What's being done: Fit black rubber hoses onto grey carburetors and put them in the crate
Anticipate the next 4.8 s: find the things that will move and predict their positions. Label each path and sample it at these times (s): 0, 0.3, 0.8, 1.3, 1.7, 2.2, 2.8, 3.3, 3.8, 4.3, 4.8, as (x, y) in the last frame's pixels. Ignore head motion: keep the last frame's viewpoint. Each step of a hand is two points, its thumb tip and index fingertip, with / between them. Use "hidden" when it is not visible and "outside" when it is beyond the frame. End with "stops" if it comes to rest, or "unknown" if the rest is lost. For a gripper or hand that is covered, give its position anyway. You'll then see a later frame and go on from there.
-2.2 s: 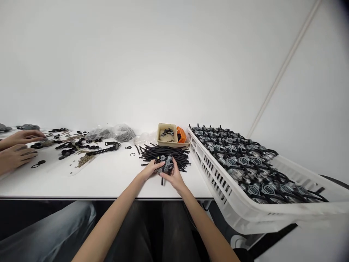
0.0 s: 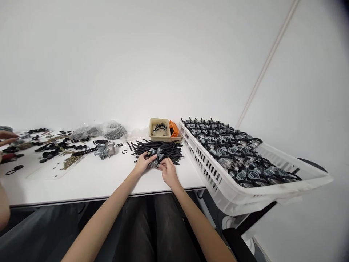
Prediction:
grey carburetor with black hose: (155, 159) (156, 160) (156, 159) (153, 159) (154, 162) (157, 169) (156, 170) (158, 159) (162, 161) (160, 162) (159, 163)
left hand: (157, 156)/(154, 156) (157, 157)/(154, 156) (156, 155)/(154, 157) (151, 151)/(154, 154) (152, 154)/(157, 158) (156, 159)/(157, 164) (156, 159)/(156, 165) (158, 159)/(155, 152) (161, 165)/(159, 155) (153, 156)/(151, 152) (155, 153)/(152, 150)
right hand: (163, 166)/(160, 166) (162, 166)/(160, 167) (162, 166)/(160, 166) (163, 162)/(164, 161) (168, 158)/(167, 155) (168, 157)/(165, 153) (165, 157)/(165, 155) (157, 166)/(164, 152) (161, 166)/(170, 157) (160, 167)/(169, 156) (159, 169)/(166, 157)

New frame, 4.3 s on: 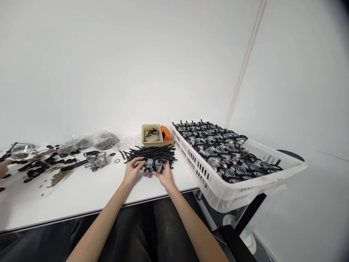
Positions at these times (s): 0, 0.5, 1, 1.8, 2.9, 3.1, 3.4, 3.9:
grey carburetor with black hose: (153, 167) (152, 168) (150, 169) (154, 165) (152, 167) (152, 167) (153, 168) (163, 165)
thin wire loop: hidden hidden hidden (138, 175) (50, 141) hidden hidden hidden
left hand: (145, 162)/(144, 158) (146, 158)/(144, 156) (152, 158)/(151, 156) (141, 178)/(143, 174) (78, 160)/(69, 159) (111, 165)/(110, 163) (138, 169)/(137, 167) (139, 174)/(138, 171)
right hand: (153, 172)/(161, 160) (152, 174)/(158, 162) (151, 175)/(157, 162) (153, 170)/(161, 160) (152, 171)/(161, 161) (152, 171)/(160, 161) (152, 172)/(161, 161) (161, 175)/(173, 161)

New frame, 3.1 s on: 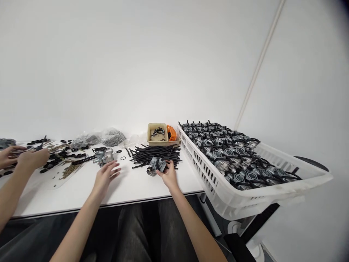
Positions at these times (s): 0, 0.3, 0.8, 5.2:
grey carburetor with black hose: (157, 167) (158, 168) (168, 166) (257, 146)
left hand: (117, 163)/(117, 161) (143, 168)/(142, 166) (143, 173)/(143, 170) unknown
right hand: (156, 171)/(165, 161) (156, 172)/(165, 162) (166, 176)/(178, 163) (258, 150)/(258, 140)

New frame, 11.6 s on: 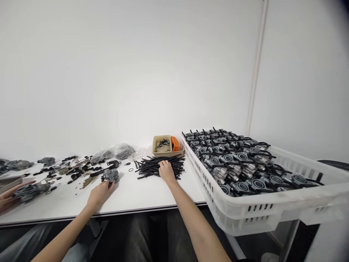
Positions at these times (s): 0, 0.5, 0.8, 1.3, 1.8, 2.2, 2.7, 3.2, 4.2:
grey carburetor: (111, 176) (113, 178) (114, 179) (116, 181) (124, 184) (136, 186) (150, 188) (156, 190) (152, 189)
left hand: (114, 182)/(110, 188) (116, 185)/(112, 190) (117, 186)/(113, 192) (118, 189)/(114, 194) (124, 195)/(120, 198) (134, 197)/(131, 200) (146, 200)/(143, 202) (149, 195)/(145, 197) (155, 180)/(148, 188)

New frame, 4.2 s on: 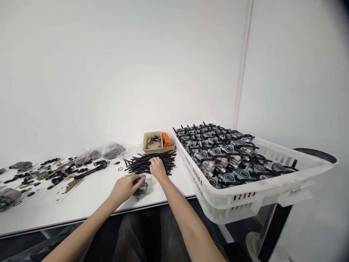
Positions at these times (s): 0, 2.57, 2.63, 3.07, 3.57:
short black rubber hose: hidden (155, 127) (157, 126) (139, 163) (134, 169)
right hand: (152, 164)/(149, 162) (152, 129)/(154, 128) (152, 128)/(154, 127) (141, 158)/(142, 153) (134, 166)/(134, 165)

